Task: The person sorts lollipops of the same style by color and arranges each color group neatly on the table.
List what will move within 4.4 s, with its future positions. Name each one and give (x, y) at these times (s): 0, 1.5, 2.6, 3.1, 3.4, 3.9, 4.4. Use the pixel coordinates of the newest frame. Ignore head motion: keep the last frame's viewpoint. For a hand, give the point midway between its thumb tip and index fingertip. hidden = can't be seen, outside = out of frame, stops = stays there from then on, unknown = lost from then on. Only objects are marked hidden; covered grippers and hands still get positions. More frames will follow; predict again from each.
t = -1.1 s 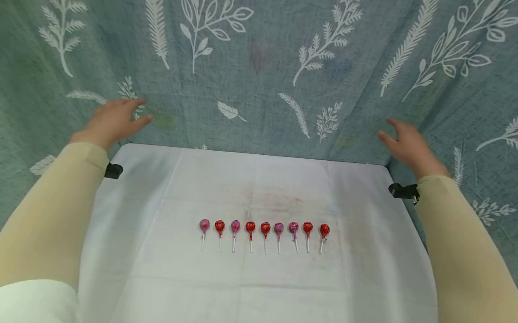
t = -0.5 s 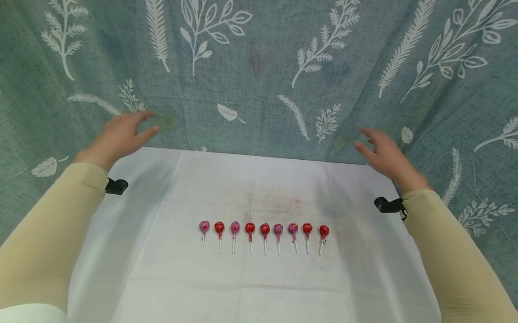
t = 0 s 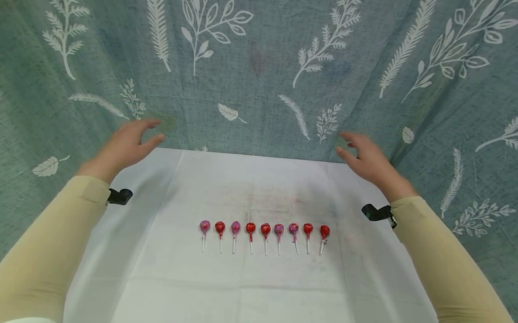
pink lollipop: (205, 230) (205, 230) (205, 230) (205, 230) (207, 227) (207, 218) (216, 193)
left hand: (154, 128) (179, 175) (195, 209) (198, 219) (201, 223) (201, 215) (210, 189)
right hand: (328, 143) (268, 185) (234, 216) (228, 223) stops

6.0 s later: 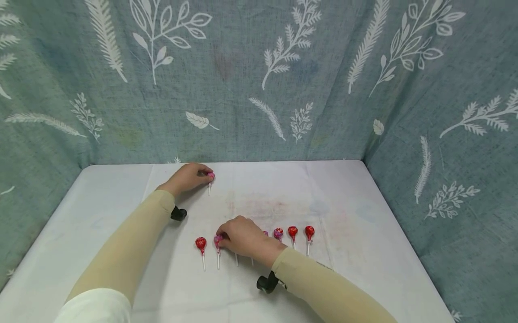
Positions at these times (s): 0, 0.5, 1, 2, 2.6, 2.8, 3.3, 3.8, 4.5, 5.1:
pink lollipop: (218, 243) (217, 244) (217, 234) (232, 191) (232, 181) stops
left hand: (204, 175) (203, 176) (204, 176) (203, 178) (203, 178) (203, 178) (202, 179) (203, 178) (203, 175) (208, 187)
right hand: (208, 240) (207, 242) (209, 230) (222, 187) (222, 179) (221, 177) (220, 178) (218, 177) (236, 178) (250, 190)

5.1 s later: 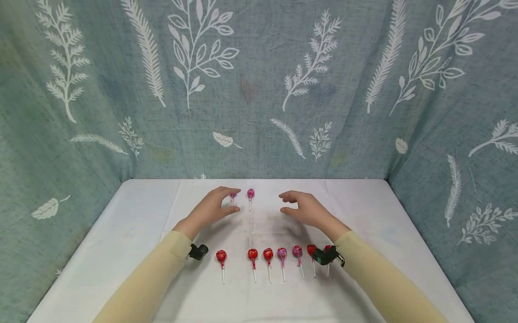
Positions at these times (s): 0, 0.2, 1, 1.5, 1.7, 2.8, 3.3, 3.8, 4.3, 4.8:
pink lollipop: (282, 256) (282, 256) (282, 256) (282, 256) (282, 256) (283, 253) (282, 242) (276, 217) (273, 204) (269, 193)
left hand: (231, 200) (234, 203) (266, 226) (272, 239) (273, 244) (276, 251) (275, 239) (269, 217) (266, 202) (262, 191)
right hand: (269, 203) (275, 207) (292, 225) (294, 237) (292, 241) (285, 249) stops

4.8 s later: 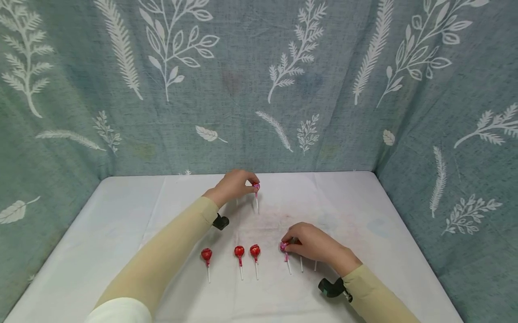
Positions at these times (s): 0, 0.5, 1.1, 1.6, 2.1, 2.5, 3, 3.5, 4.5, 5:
pink lollipop: (284, 249) (284, 249) (284, 249) (284, 249) (282, 245) (285, 230) (286, 216) (286, 207) (278, 193) (271, 189)
right hand: (273, 247) (273, 247) (273, 247) (273, 247) (271, 243) (274, 229) (275, 214) (275, 206) (268, 192) (260, 188)

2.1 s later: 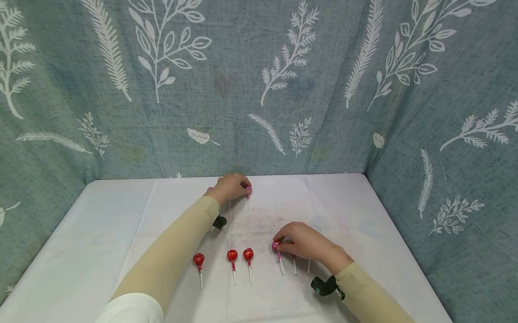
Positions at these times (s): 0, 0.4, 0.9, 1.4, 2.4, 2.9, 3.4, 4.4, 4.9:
pink lollipop: (276, 248) (278, 233) (280, 218) (279, 209) (272, 195) (264, 191) stops
right hand: (265, 246) (268, 232) (269, 217) (269, 209) (262, 194) (253, 190) stops

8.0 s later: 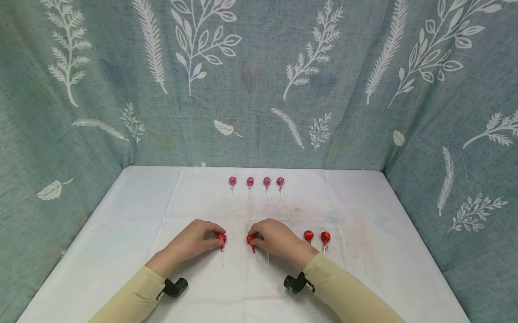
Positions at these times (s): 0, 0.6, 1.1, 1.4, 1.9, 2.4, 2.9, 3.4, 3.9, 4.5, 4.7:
red lollipop: (222, 240) (221, 226) (220, 209) (218, 204) stops
red lollipop: (251, 241) (251, 241) (251, 241) (251, 241) (251, 241) (250, 239) (254, 226) (253, 219) (246, 210) (241, 205) (239, 205)
left hand: (215, 238) (214, 223) (214, 206) (212, 200) stops
right hand: (240, 240) (241, 240) (241, 239) (241, 239) (241, 239) (241, 238) (245, 224) (243, 216) (237, 208) (231, 202) (229, 202)

